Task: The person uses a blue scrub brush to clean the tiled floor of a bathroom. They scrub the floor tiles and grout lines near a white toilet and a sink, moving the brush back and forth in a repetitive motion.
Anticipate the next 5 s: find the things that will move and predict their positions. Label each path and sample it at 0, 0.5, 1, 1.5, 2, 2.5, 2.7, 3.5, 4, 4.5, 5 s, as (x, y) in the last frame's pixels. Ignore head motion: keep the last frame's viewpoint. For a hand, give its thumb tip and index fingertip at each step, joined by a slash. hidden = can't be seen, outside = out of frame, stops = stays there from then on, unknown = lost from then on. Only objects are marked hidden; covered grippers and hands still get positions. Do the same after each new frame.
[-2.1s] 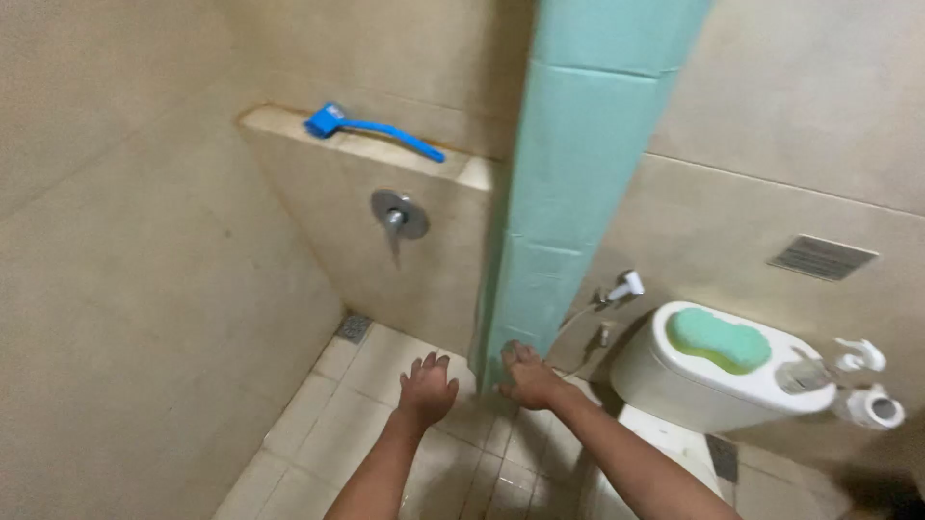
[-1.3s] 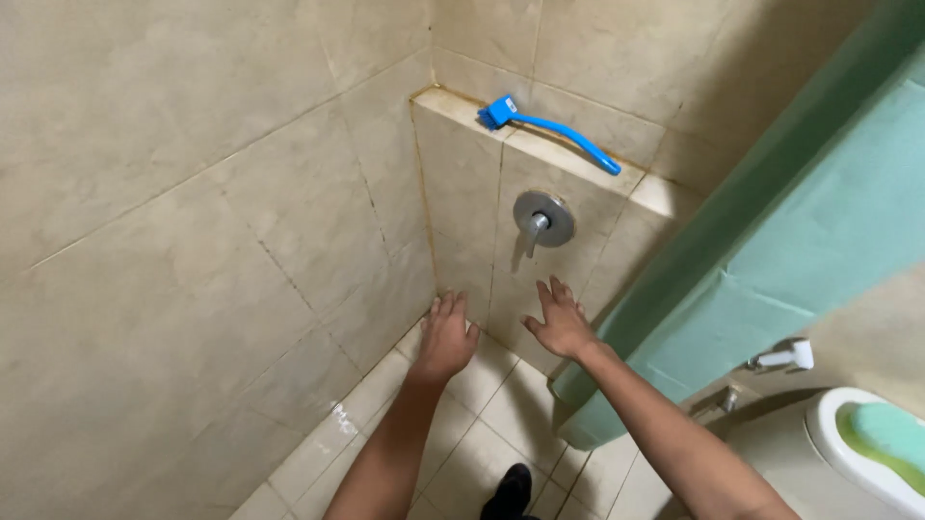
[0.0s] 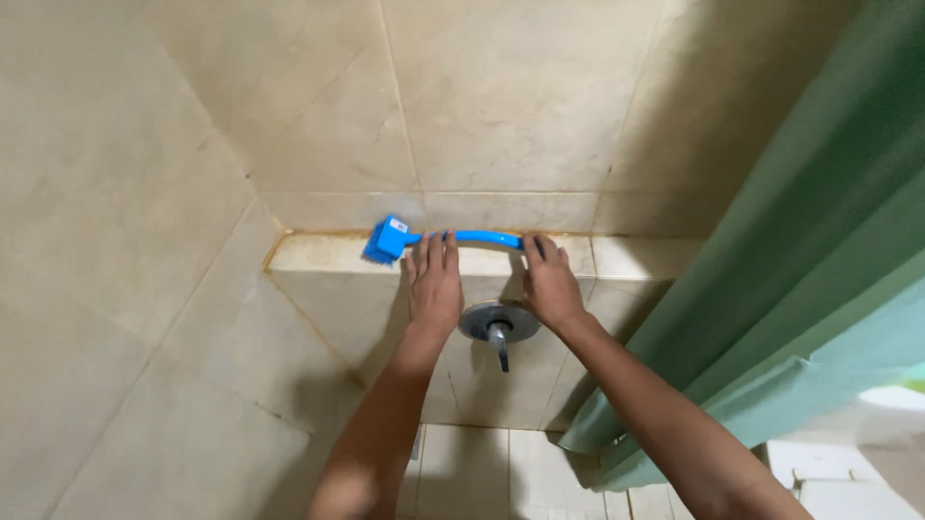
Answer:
blue scrub brush: (460, 235) (474, 265) (520, 284) (608, 305) outside outside outside outside outside outside outside
left hand: (449, 273)/(449, 233) (472, 268)/(476, 247) (515, 289)/(523, 264) (587, 310)/(603, 279) (852, 429)/(898, 396) outside outside outside outside outside outside
right hand: (533, 280)/(526, 236) (551, 283)/(534, 252) (608, 298)/(593, 262) (701, 340)/(686, 294) outside outside outside outside outside outside outside

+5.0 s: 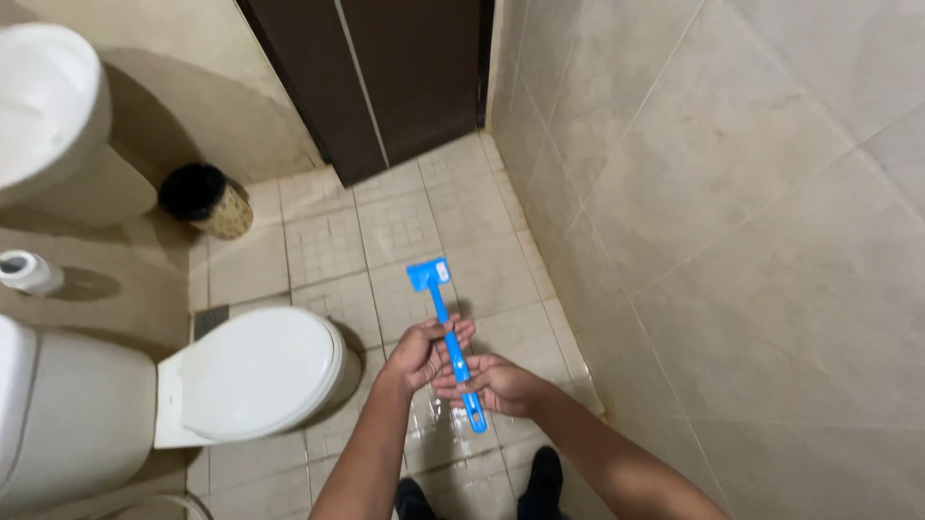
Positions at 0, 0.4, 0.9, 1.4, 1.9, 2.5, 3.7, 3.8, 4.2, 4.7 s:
blue scrub brush: (451, 339) (461, 324) (460, 342) (458, 355) (459, 367) (454, 377) (449, 383) (447, 378) (446, 393) (446, 398)
left hand: (448, 324)/(458, 315) (459, 311)/(470, 304) (459, 327)/(466, 321) (456, 342)/(461, 339) (456, 355)/(463, 353) (453, 360)/(458, 362) (446, 369)/(453, 371) (445, 363)/(451, 365) (446, 383)/(448, 378) (444, 387)/(450, 385)
right hand: (460, 386)/(441, 371) (465, 367)/(451, 352) (462, 384)/(448, 368) (464, 387)/(454, 385) (458, 401)/(453, 396) (453, 408)/(449, 405) (450, 412)/(444, 409) (446, 410)/(439, 405) (452, 421)/(446, 417) (449, 424)/(443, 420)

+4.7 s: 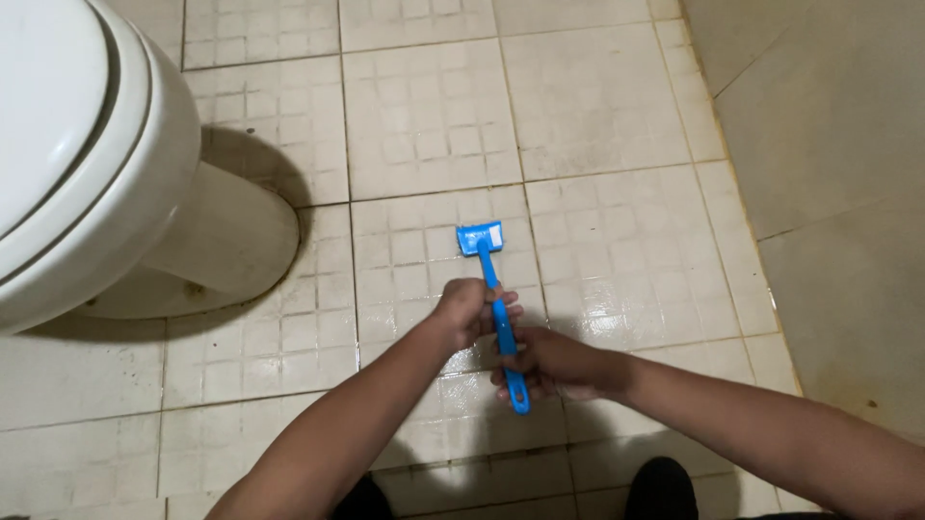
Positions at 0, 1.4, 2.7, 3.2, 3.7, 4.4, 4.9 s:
blue scrub brush: (499, 311) (495, 313) (498, 250) (493, 267) (500, 325) (501, 308) (491, 307)
left hand: (494, 293)/(503, 291) (491, 291)/(500, 292) (493, 226)/(502, 230) (485, 244)/(494, 246) (500, 297)/(505, 304) (494, 286)/(503, 290) (493, 282)/(500, 286)
right hand: (505, 356)/(492, 346) (496, 363)/(491, 354) (502, 292)/(487, 284) (495, 309)/(482, 303) (502, 385)/(487, 371) (503, 363)/(490, 361) (494, 360)/(487, 357)

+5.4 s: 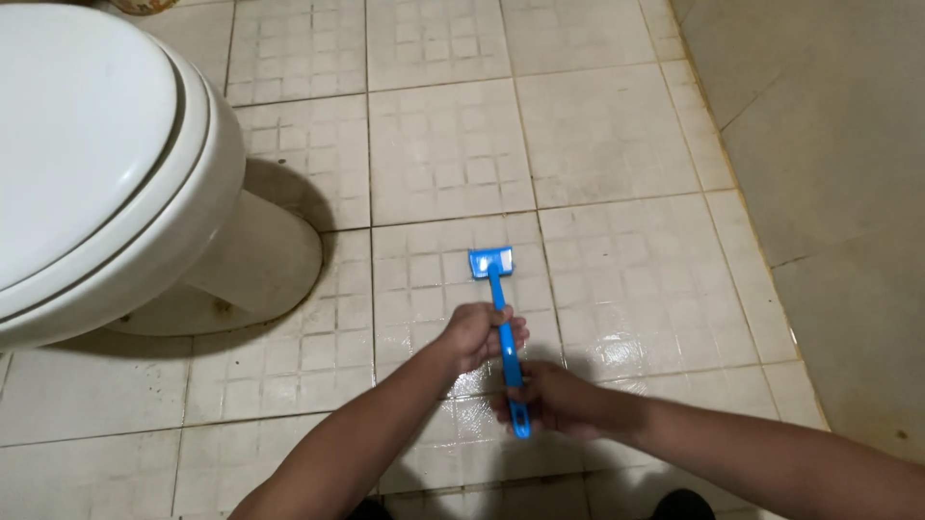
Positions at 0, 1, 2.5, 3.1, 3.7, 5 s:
blue scrub brush: (506, 337) (508, 291) (483, 359) (492, 302) (502, 299) (474, 293)
left hand: (504, 311)/(511, 315) (506, 264)/(514, 273) (479, 327)/(488, 331) (495, 288)/(502, 291) (500, 283)/(511, 284) (473, 273)/(484, 278)
right hand: (508, 388)/(500, 384) (514, 342)/(503, 332) (488, 427)/(482, 397) (497, 348)/(487, 345) (503, 348)/(493, 338) (477, 339)/(466, 334)

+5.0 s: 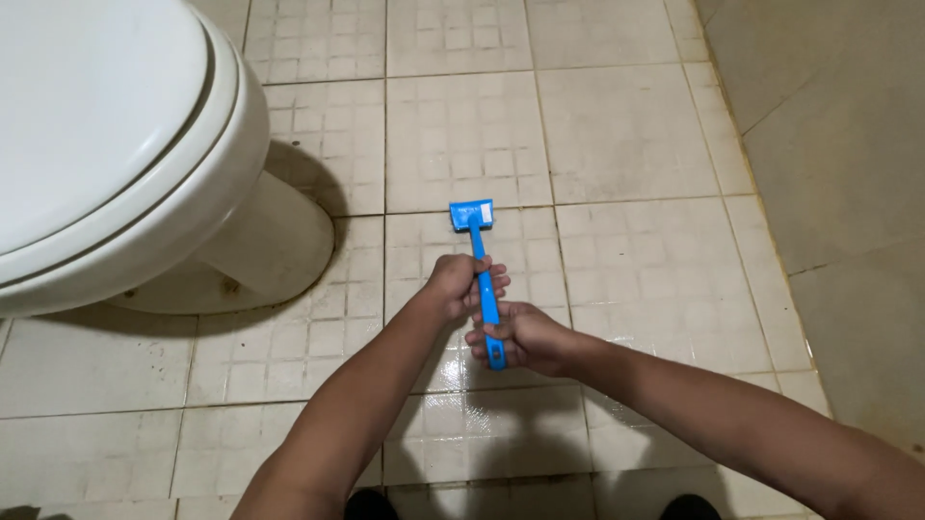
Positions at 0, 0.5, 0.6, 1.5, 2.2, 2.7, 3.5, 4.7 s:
blue scrub brush: (484, 279) (480, 306) (479, 284) (485, 295) (488, 295) (487, 282) (481, 279) (490, 277)
left hand: (484, 260)/(494, 266) (479, 289)/(488, 292) (477, 267)/(489, 271) (480, 271)/(491, 272) (483, 274)/(494, 274) (487, 260)/(497, 266) (478, 262)/(488, 264) (494, 268)/(503, 271)
right hand: (486, 323)/(475, 318) (476, 355)/(470, 351) (478, 331)/(469, 328) (484, 340)/(475, 337) (489, 343)/(477, 341) (489, 326)/(475, 321) (492, 338)/(476, 329) (493, 327)/(481, 322)

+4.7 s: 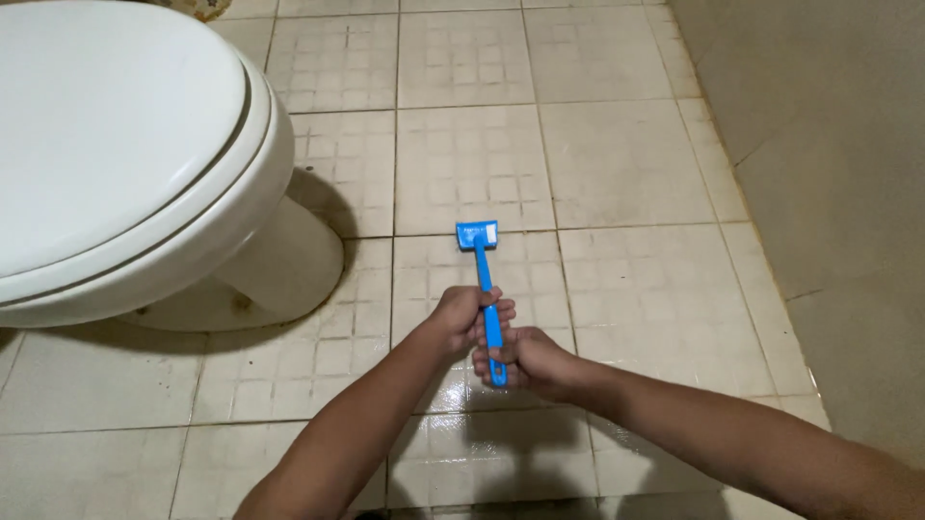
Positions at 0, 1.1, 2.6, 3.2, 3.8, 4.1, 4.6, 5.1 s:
blue scrub brush: (488, 299) (460, 311) (459, 332) (469, 329) (462, 323) (456, 323) (494, 318) (495, 318)
left hand: (492, 291)/(501, 293) (463, 303)/(472, 304) (463, 317)/(471, 326) (474, 313)/(482, 322) (468, 308)/(474, 318) (461, 306)/(469, 317) (502, 305)/(506, 315) (499, 308)/(509, 310)
right hand: (491, 349)/(479, 343) (462, 363)/(450, 366) (463, 389)/(452, 388) (473, 380)/(464, 384) (465, 377)/(457, 378) (457, 377)/(446, 378) (496, 372)/(486, 373) (493, 370)/(481, 372)

